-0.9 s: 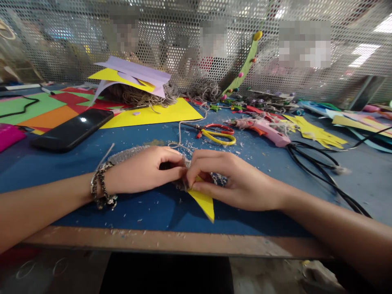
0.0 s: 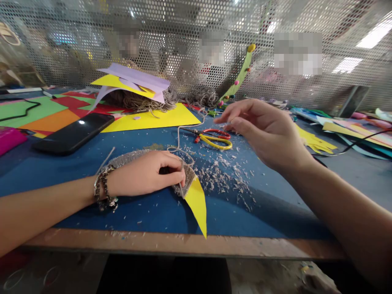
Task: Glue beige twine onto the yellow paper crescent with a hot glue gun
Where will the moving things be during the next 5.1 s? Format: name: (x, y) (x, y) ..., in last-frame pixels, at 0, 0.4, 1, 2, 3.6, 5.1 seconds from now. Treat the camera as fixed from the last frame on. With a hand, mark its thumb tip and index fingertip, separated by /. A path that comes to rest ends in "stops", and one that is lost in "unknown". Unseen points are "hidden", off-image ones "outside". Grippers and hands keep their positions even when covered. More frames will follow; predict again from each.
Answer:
right hand: (229, 120)/(229, 123) (230, 120)/(233, 121) (221, 127)/(224, 144) (220, 142)/(233, 146) unknown

